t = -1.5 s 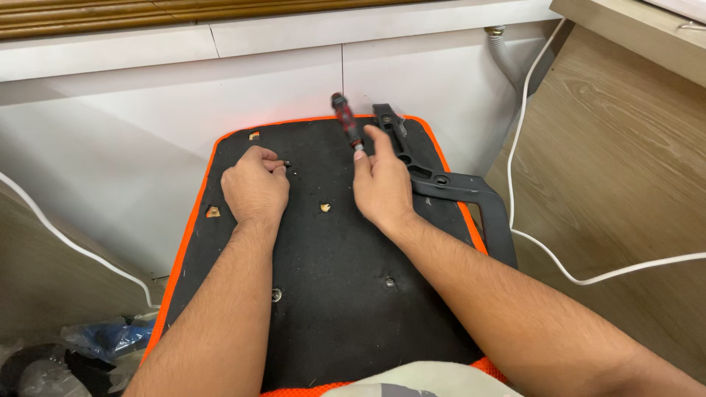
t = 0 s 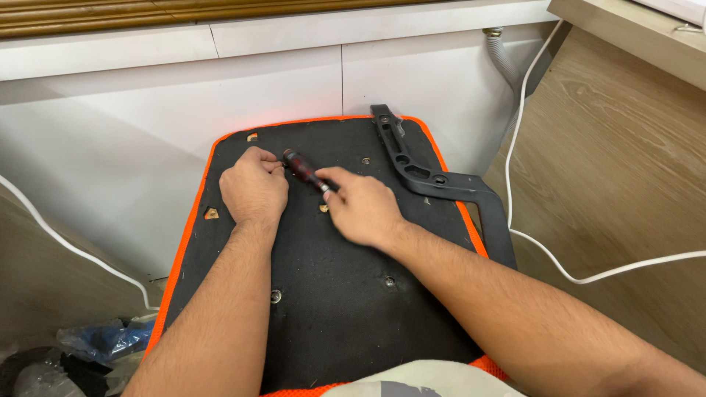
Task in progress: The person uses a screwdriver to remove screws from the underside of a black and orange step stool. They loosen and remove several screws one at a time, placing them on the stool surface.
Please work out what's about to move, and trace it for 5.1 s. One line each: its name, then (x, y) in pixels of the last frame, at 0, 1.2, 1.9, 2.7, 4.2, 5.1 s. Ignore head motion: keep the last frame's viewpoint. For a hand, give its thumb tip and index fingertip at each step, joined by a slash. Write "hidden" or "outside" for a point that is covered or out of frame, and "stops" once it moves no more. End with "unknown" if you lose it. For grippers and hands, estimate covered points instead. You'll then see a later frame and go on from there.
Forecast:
red and black screwdriver: (316, 182) (319, 166) (367, 126) (347, 154) (335, 166) (339, 147)
right hand: (326, 192)/(317, 173) (330, 185)/(327, 160) (343, 151)/(355, 124) (357, 132)/(360, 146) (346, 156)/(352, 160) (351, 131)/(368, 119)

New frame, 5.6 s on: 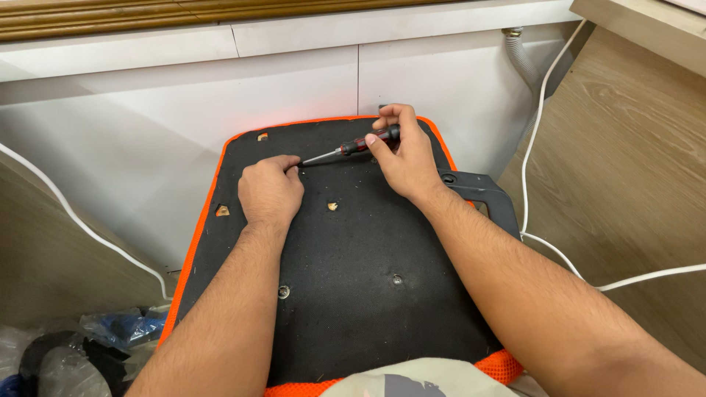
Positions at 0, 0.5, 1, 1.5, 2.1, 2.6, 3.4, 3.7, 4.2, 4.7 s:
left hand: (293, 168)/(296, 162) (293, 167)/(297, 162) (294, 167)/(297, 161) (295, 167)/(298, 161) (299, 170)/(296, 163) (301, 172)/(296, 163) stops
right hand: (369, 135)/(380, 110) (368, 141)/(382, 123) (368, 143)/(380, 121) (370, 144)/(383, 128) (371, 145)/(379, 133) (367, 147)/(383, 118) (367, 137)/(383, 109) (368, 137)/(382, 109) (373, 134)/(381, 127) (363, 141)/(377, 120)

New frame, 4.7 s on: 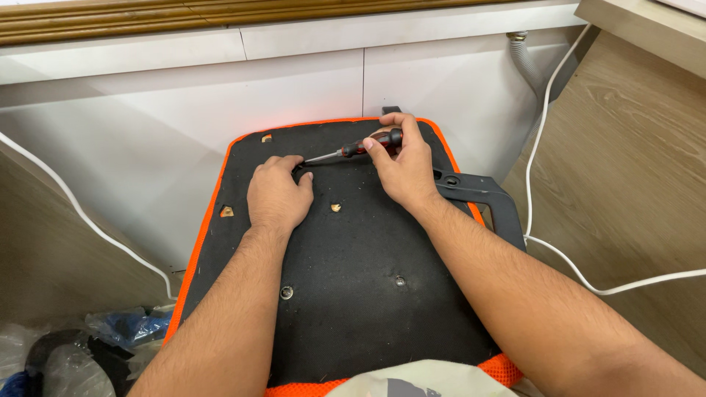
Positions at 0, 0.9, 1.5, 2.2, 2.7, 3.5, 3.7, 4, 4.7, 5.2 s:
red and black screwdriver: (353, 150) (353, 150) (351, 149) (352, 149) (347, 136) (349, 142) stops
right hand: (367, 141)/(381, 121) (369, 140)/(383, 119) (366, 141)/(377, 122) (369, 141)/(383, 120) (361, 121)/(371, 91) (367, 131)/(376, 114) (368, 130)/(376, 111) (369, 131)/(377, 116) (370, 127)/(374, 105) (372, 130)/(374, 109)

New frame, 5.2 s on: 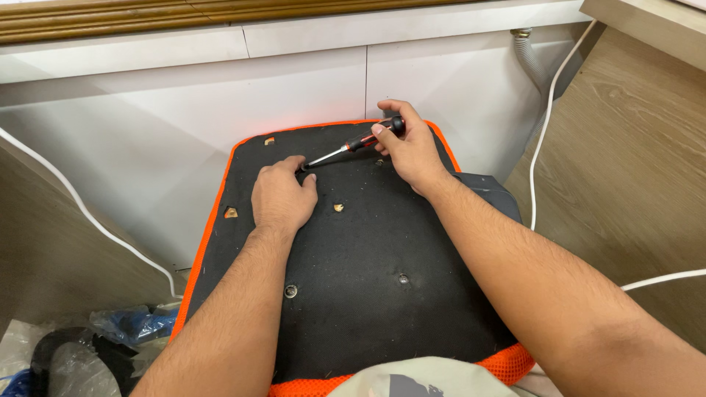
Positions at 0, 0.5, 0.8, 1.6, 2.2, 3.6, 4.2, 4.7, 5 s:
red and black screwdriver: (356, 144) (357, 149) (356, 150) (355, 157) (351, 156) (334, 162) stops
right hand: (376, 130)/(379, 108) (377, 141)/(384, 126) (375, 142)/(387, 115) (371, 144)/(382, 125) (365, 147)/(374, 135) (344, 167)/(350, 124) (338, 162)/(345, 126) (333, 158)/(350, 134) (334, 158)/(350, 137)

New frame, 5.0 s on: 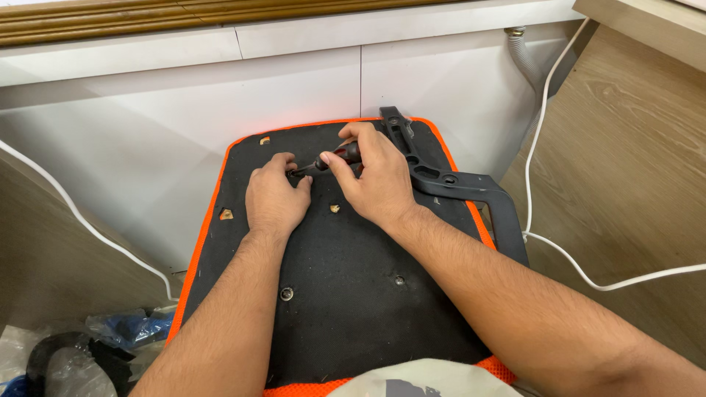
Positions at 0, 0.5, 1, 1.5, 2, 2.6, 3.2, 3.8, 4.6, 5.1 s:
red and black screwdriver: (327, 161) (330, 158) (349, 157) stops
left hand: (308, 182)/(291, 159) (307, 183)/(285, 151) (305, 181)/(288, 153) (293, 172)/(294, 159) (289, 172)/(293, 160) (297, 165)/(289, 158) (294, 170)/(296, 166) stops
right hand: (329, 159)/(345, 138) (339, 153)/(354, 125) (362, 145)/(378, 124) (367, 146)/(384, 128) (366, 147)/(381, 127) (366, 148)/(380, 129) (370, 146)/(382, 130) (368, 145)/(380, 131) stops

